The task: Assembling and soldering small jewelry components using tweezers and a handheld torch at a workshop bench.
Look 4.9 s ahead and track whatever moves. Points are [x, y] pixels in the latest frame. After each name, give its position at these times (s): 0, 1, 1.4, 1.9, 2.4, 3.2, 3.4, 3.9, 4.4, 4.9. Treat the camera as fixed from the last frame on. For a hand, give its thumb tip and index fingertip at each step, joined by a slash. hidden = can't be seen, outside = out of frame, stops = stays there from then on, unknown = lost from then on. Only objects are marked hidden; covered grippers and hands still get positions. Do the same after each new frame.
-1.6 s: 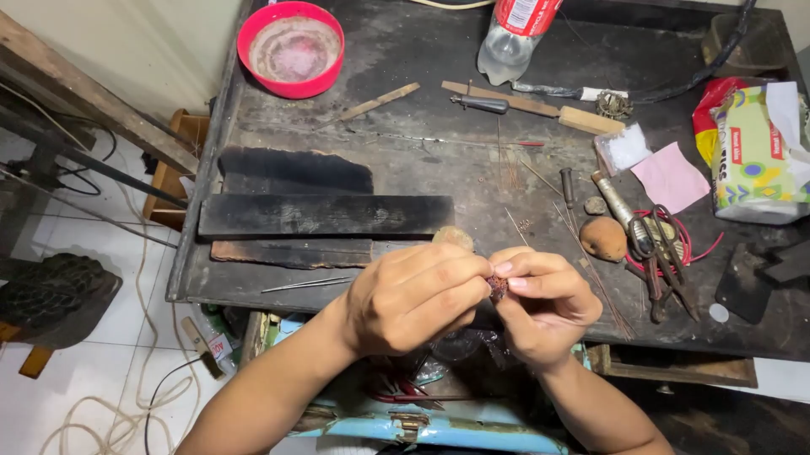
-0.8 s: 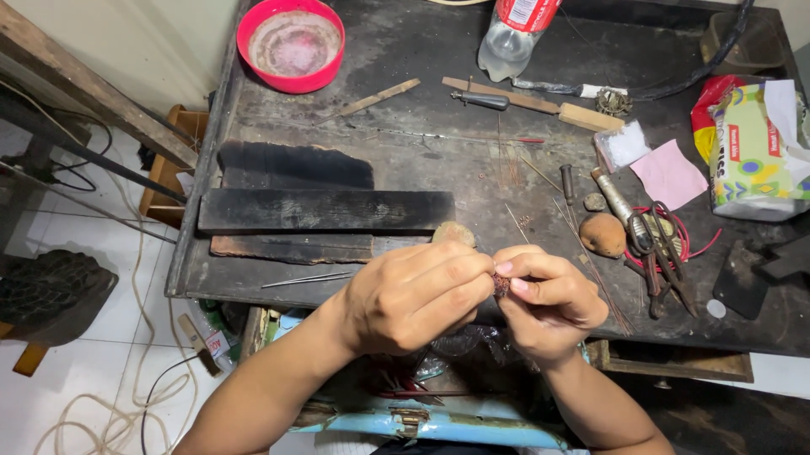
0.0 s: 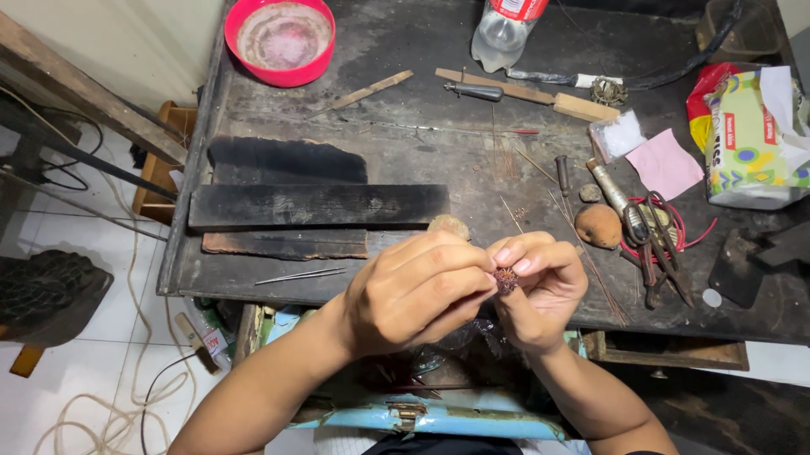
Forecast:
small copper filigree jewelry piece: [505, 278] [504, 277] [505, 273] [515, 248] [509, 247] [512, 259] [515, 267] [522, 263] [469, 281] [448, 276]
left hand: [487, 294]/[490, 283] [489, 285]/[494, 282] [486, 274]/[491, 273] [443, 240]/[447, 224] [389, 285]/[385, 252] [378, 289]/[382, 273] [377, 288]/[380, 277] [376, 285]/[376, 284] stops
right hand: [485, 279]/[522, 274] [492, 279]/[522, 274] [493, 276]/[524, 271] [509, 247]/[551, 246] [505, 247]/[545, 246] [499, 266]/[522, 253] [505, 279]/[521, 257] [528, 274]/[521, 250] [474, 288]/[479, 269] [453, 283]/[454, 266]

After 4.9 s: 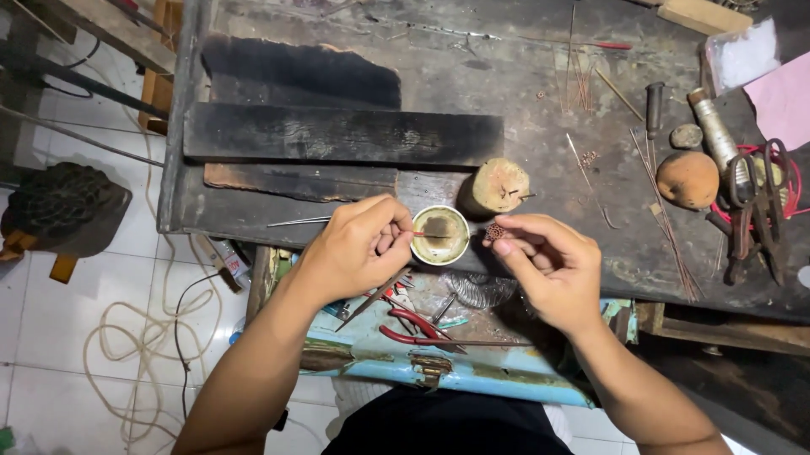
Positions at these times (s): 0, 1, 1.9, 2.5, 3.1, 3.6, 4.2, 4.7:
small copper filigree jewelry piece: [494, 233] [483, 233] [476, 245] [475, 250] [474, 250] [474, 251] [477, 248] [478, 242]
thin red-handled applicator: [427, 235] [426, 238] [437, 247] [439, 249] [441, 252] [439, 252] [431, 241] [424, 239]
left hand: [409, 236]/[405, 237] [410, 238]/[405, 241] [422, 247]/[421, 251] [425, 250]/[426, 250] [427, 252]/[427, 252] [426, 255]/[427, 255] [413, 241]/[410, 244] [408, 238]/[400, 243]
right hand: [498, 241]/[502, 221] [486, 234]/[487, 223] [485, 244]/[478, 238] [485, 245]/[474, 242] [486, 246]/[474, 242] [485, 246]/[473, 243] [486, 242]/[477, 238] [487, 243]/[483, 235]

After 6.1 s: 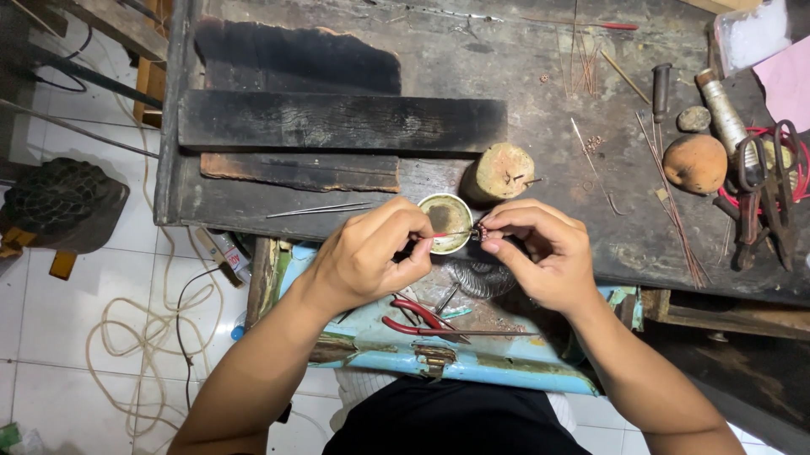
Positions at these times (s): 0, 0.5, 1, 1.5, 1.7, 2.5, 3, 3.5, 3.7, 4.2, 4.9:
thin red-handled applicator: [445, 234] [445, 234] [444, 236] [438, 234] [429, 230] [431, 225] [431, 225] [441, 236] stops
left hand: [428, 237]/[428, 239] [427, 237]/[428, 240] [427, 237]/[428, 240] [422, 236]/[420, 238] [416, 229]/[409, 231] [414, 224]/[407, 228] [415, 224]/[408, 228] [423, 237]/[419, 244] [427, 239]/[424, 243] [429, 239]/[427, 241] [430, 242]/[430, 246]

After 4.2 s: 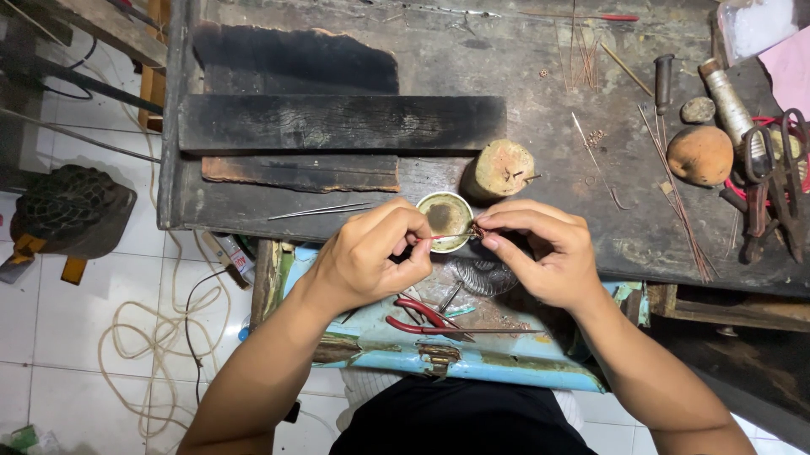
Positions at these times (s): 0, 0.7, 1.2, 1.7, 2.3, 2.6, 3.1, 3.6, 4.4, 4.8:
thin red-handled applicator: [443, 238] [445, 239] [444, 241] [427, 225] [427, 227] [438, 235] [444, 238] [444, 236] [443, 237] [431, 229]
left hand: [429, 238]/[426, 240] [429, 241]/[429, 244] [426, 241]/[427, 247] [411, 225]/[406, 229] [412, 225]/[404, 231] [424, 233]/[422, 240] [427, 236]/[426, 241] [425, 236]/[426, 243] [427, 238]/[426, 243] [417, 231]/[412, 235]

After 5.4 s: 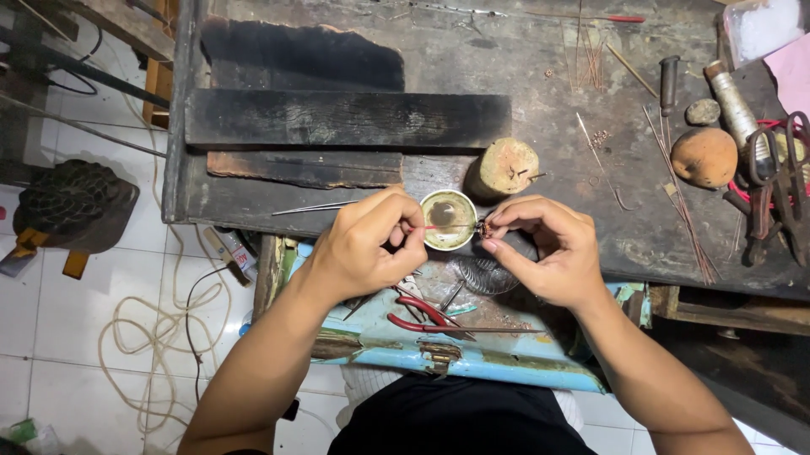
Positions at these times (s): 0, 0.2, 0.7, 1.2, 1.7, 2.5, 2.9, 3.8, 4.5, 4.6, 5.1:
small copper filigree jewelry piece: [486, 229] [487, 229] [485, 229] [485, 229] [485, 227] [513, 244] [369, 128] [366, 120] [362, 111] stops
left hand: [423, 227]/[419, 231] [431, 234]/[429, 238] [431, 235]/[429, 239] [431, 234]/[429, 239] [421, 223]/[413, 228] [524, 258]/[504, 243] [374, 140]/[366, 143] [370, 128]/[364, 119] [367, 120]/[358, 108] stops
right hand: [483, 240]/[497, 226] [483, 241]/[497, 226] [483, 241]/[496, 225] [482, 241]/[495, 225] [487, 236]/[494, 219] [511, 245]/[539, 251] [504, 250]/[520, 243] [455, 296]/[459, 278] [436, 302]/[441, 282] [435, 303]/[441, 283] [425, 313]/[429, 294]

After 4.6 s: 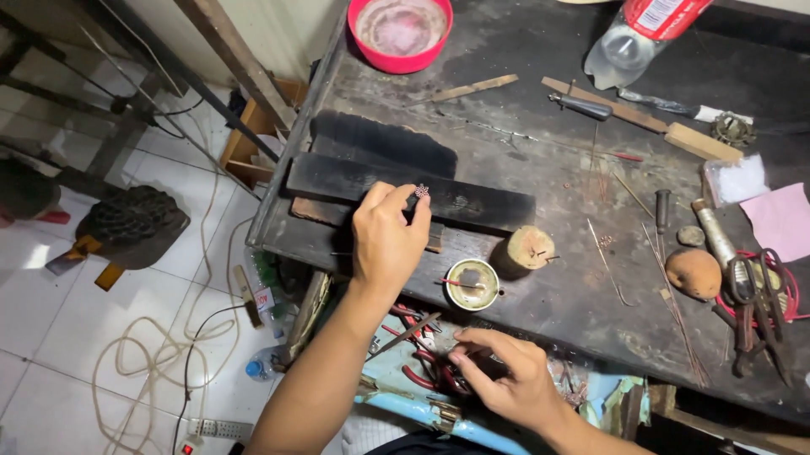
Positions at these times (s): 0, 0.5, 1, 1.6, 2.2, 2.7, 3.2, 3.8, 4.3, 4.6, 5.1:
right hand: [455, 357]/[462, 340] [444, 366]/[449, 349] [435, 369]/[441, 352] [431, 371]/[436, 353] [437, 368]/[436, 368] [389, 451]/[402, 415] [392, 444]/[402, 412] [394, 430]/[399, 408] stops

